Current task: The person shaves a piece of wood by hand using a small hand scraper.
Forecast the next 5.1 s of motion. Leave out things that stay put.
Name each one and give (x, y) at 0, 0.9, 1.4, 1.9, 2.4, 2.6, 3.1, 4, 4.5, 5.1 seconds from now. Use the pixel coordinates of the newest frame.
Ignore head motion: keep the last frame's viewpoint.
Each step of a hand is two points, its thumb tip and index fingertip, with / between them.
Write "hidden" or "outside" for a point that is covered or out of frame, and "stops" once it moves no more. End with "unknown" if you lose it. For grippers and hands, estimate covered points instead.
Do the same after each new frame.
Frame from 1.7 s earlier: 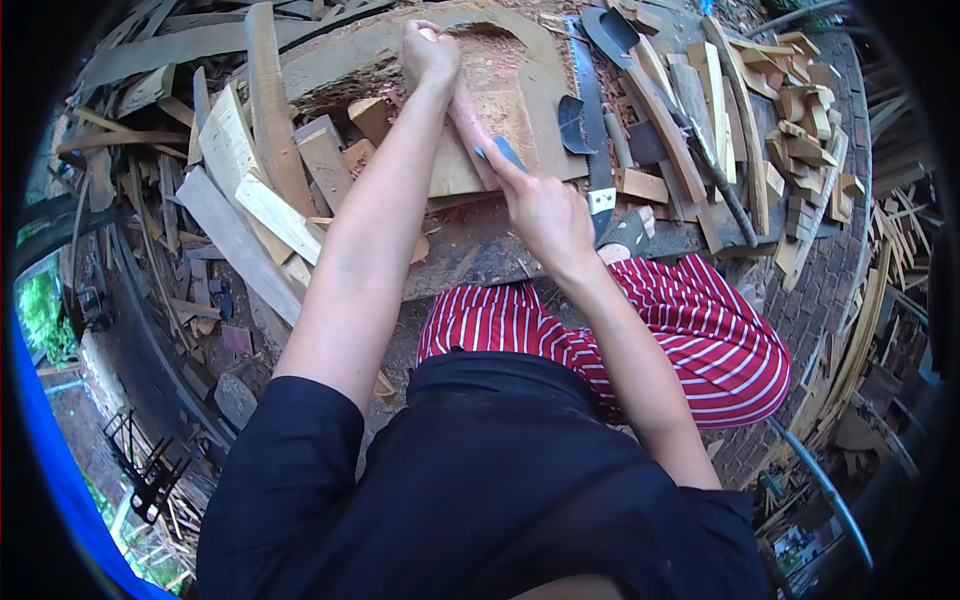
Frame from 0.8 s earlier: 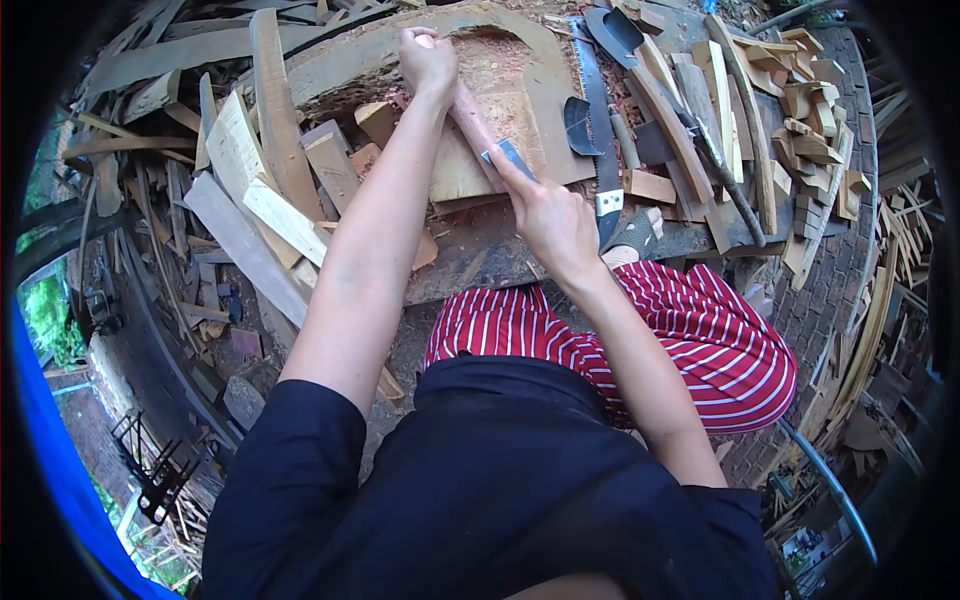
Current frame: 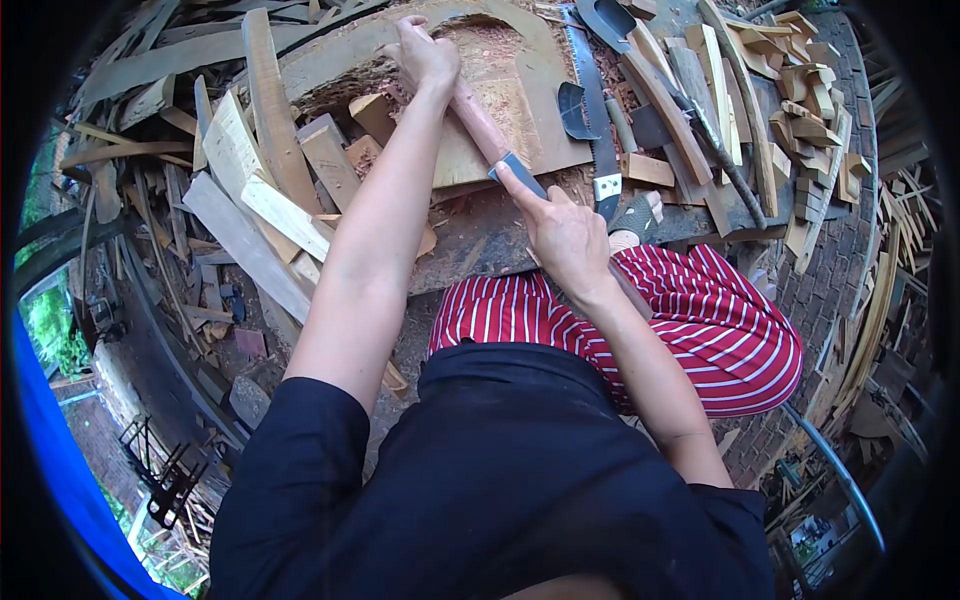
reddish rounded wooden stick: (466, 108) (445, 95) (439, 127) (460, 124) (464, 134) (453, 134) (451, 113) (472, 109) stops
metal hand scraper with wooden handle: (521, 175) (533, 164) (574, 115) (523, 84) (540, 85) (539, 118) (506, 152) (509, 139) (498, 123) (505, 137)
left hand: (439, 45)/(415, 22) (399, 39)/(367, 31) (307, 124)/(347, 100) (454, 186)/(427, 130) (453, 185)/(432, 134) (419, 165)/(428, 118) (434, 53)/(381, 27) (442, 34)/(436, 7) stops
right hand: (528, 204)/(501, 168) (528, 182)/(537, 135) (546, 109)/(548, 87) (495, 83)/(509, 57) (499, 91)/(514, 80) (511, 129)/(528, 146) (490, 169)/(526, 181) (513, 168)/(499, 130) (503, 151)/(488, 115) (515, 166)/(495, 129)

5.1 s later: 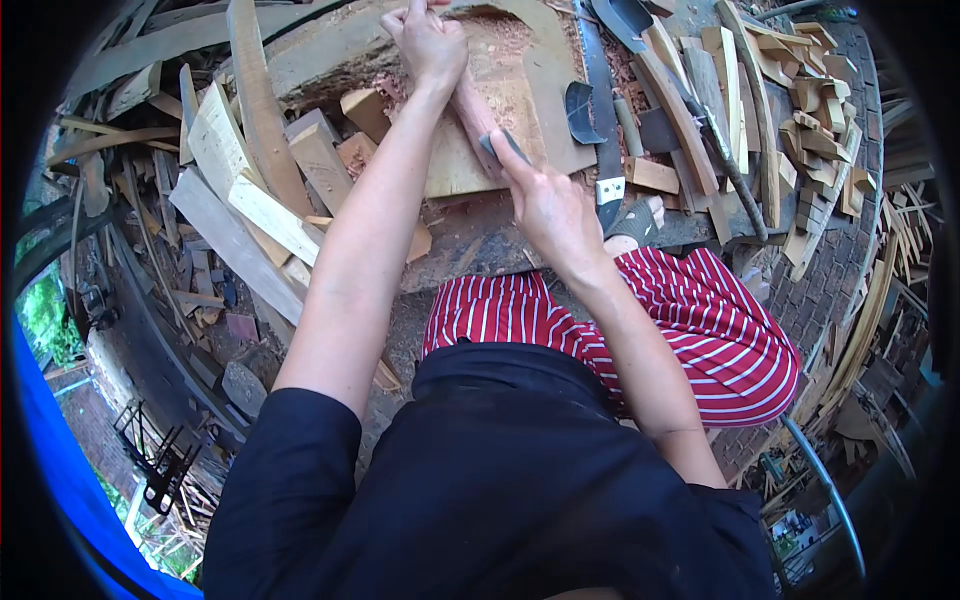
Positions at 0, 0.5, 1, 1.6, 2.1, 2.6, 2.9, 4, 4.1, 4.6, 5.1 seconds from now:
metal hand scraper with wooden handle: (510, 147) (507, 134) (519, 162) (517, 162) (501, 126) (511, 156) (511, 157) (513, 143) (531, 163) stops
left hand: (441, 23)/(441, 0) (436, 21)/(436, 6) (447, 26)/(448, 10) (440, 25)/(438, 12) (445, 24)/(446, 9) (439, 25)/(435, 13) (437, 25)/(434, 14) (438, 10)/(394, 4) (454, 11)/(402, 9) (457, 15)/(448, 8) (454, 18)/(421, 6)
right hand: (519, 179)/(500, 137) (512, 167)/(491, 121) (525, 190)/(503, 142) (519, 190)/(499, 147) (507, 159)/(485, 111) (521, 190)/(496, 144) (520, 192)/(494, 144) (527, 179)/(498, 129) (544, 203)/(516, 149) (542, 195)/(519, 144) (539, 187)/(516, 138)

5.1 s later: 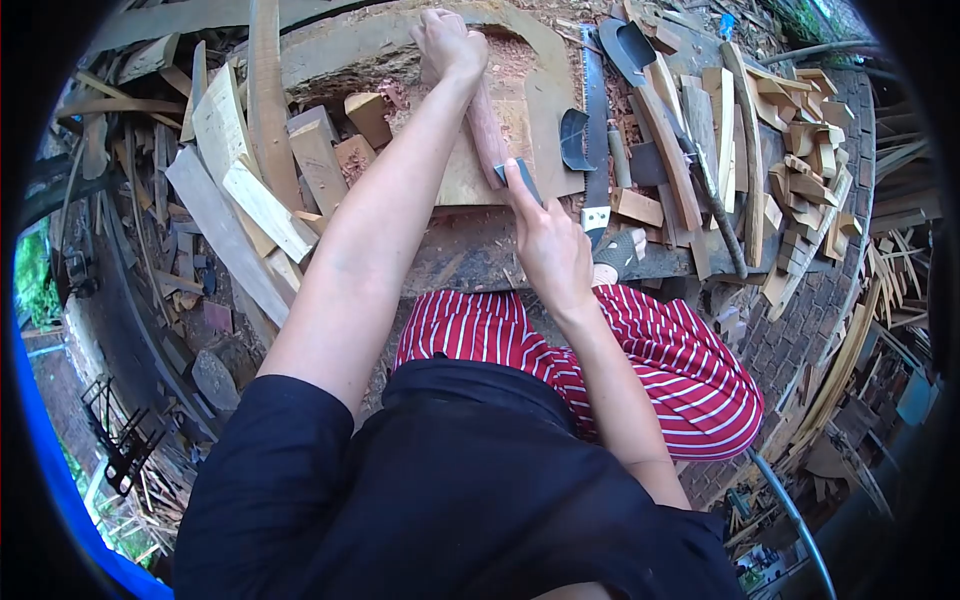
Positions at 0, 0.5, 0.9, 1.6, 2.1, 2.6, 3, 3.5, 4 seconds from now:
metal hand scraper with wooden handle: (525, 178) (516, 149) (513, 160) (513, 165) (516, 150) (508, 159) (494, 121) (515, 148) (512, 129)
left hand: (466, 34)/(436, 18) (463, 34)/(456, 25) (468, 32)/(437, 18) (460, 28)/(449, 23) (482, 32)/(449, 17) stops
right hand: (526, 207)/(510, 156) (521, 187)/(505, 140) (512, 185)/(502, 145) (515, 190)/(496, 144) (512, 182)/(503, 140) (516, 182)/(507, 147) (505, 151)/(496, 105) (514, 173)/(499, 128) (507, 153)/(495, 114)

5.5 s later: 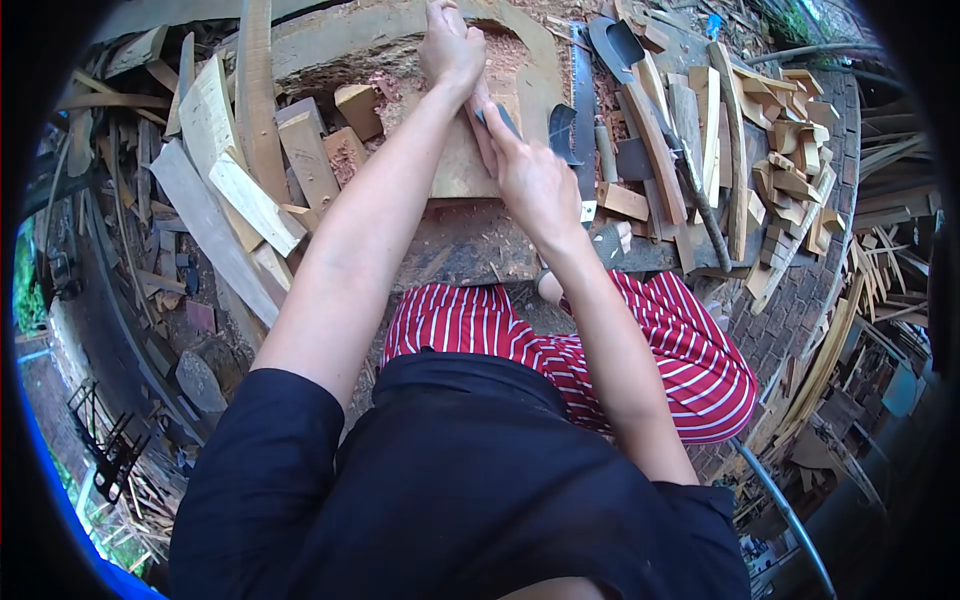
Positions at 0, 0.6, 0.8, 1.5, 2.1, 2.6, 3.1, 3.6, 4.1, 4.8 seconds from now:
reddish rounded wooden stick: (478, 97) (479, 109) (475, 108) (469, 108) (468, 104) (430, 129) (458, 163) (463, 184) (460, 205) (466, 210)
metal hand scraper with wooden handle: (506, 122) (507, 175) (508, 179) (509, 169) (490, 120) (544, 102) (470, 89) (483, 115) (471, 87) (468, 95)
left hand: (468, 23)/(453, 5) (468, 25)/(460, 9) (470, 26)/(459, 8) (469, 31)/(453, 4) (477, 29)/(451, 8) (332, 124)/(317, 135) (457, 214)/(429, 184) (464, 87)/(451, 55) (459, 105)/(446, 73) (459, 104)/(445, 72)
right hand: (501, 148)/(492, 107) (516, 204)/(513, 160) (512, 200)/(515, 158) (504, 194)/(499, 153) (501, 137)/(497, 103) (521, 98)/(540, 74) (476, 105)/(484, 76) (486, 132)/(496, 102) (476, 106)/(480, 74) (464, 112)/(474, 87)

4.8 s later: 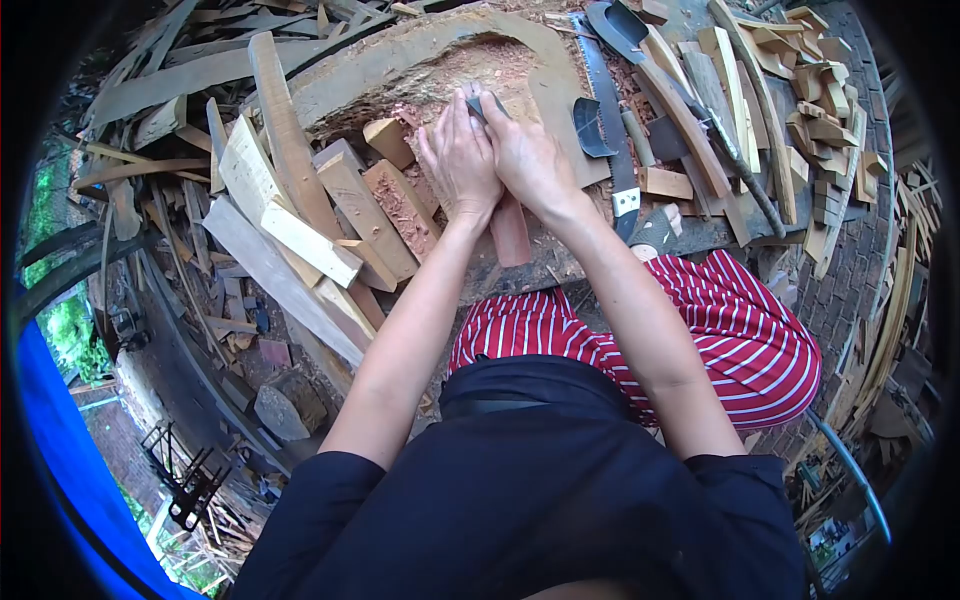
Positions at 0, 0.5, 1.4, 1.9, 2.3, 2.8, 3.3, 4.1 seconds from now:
reddish rounded wooden stick: (507, 219) (507, 214) (508, 213) (499, 169) (504, 143) (496, 156) (481, 143) (504, 139)
metal hand scraper with wooden handle: (482, 109) (478, 92) (488, 104) (511, 144) (520, 135) (501, 133) (485, 113) (513, 65)
left hand: (478, 119)/(457, 92) (477, 120)/(460, 92) (484, 115)/(457, 88) (503, 152)/(446, 116) (518, 184)/(479, 132) (519, 189)/(476, 138) (515, 169)/(460, 128) (502, 197)/(480, 123)
right hand: (481, 127)/(487, 100) (485, 112)/(486, 89) (497, 122)/(489, 101) (517, 160)/(514, 133) (527, 149)/(525, 119) (506, 156)/(507, 116) (476, 137)/(482, 98) (514, 76)/(512, 45)

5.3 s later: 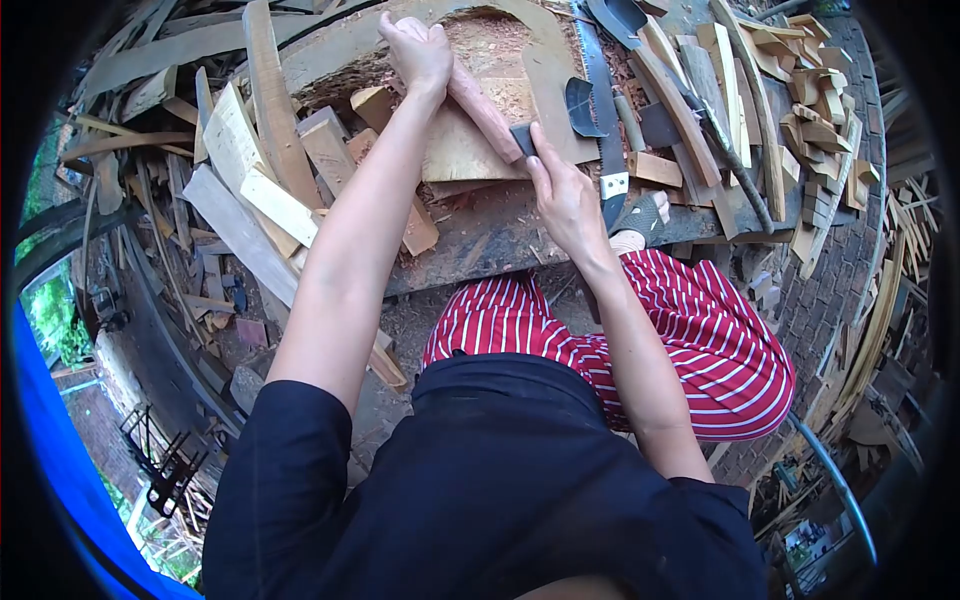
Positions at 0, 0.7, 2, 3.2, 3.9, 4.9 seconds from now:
left hand: (439, 25)/(392, 14) (439, 29)/(396, 10) (434, 27)/(418, 18) stops
right hand: (533, 159)/(539, 122) (539, 176)/(527, 136) (552, 188)/(522, 140) (536, 168)/(503, 120) (546, 181)/(511, 133) (547, 183)/(517, 138)

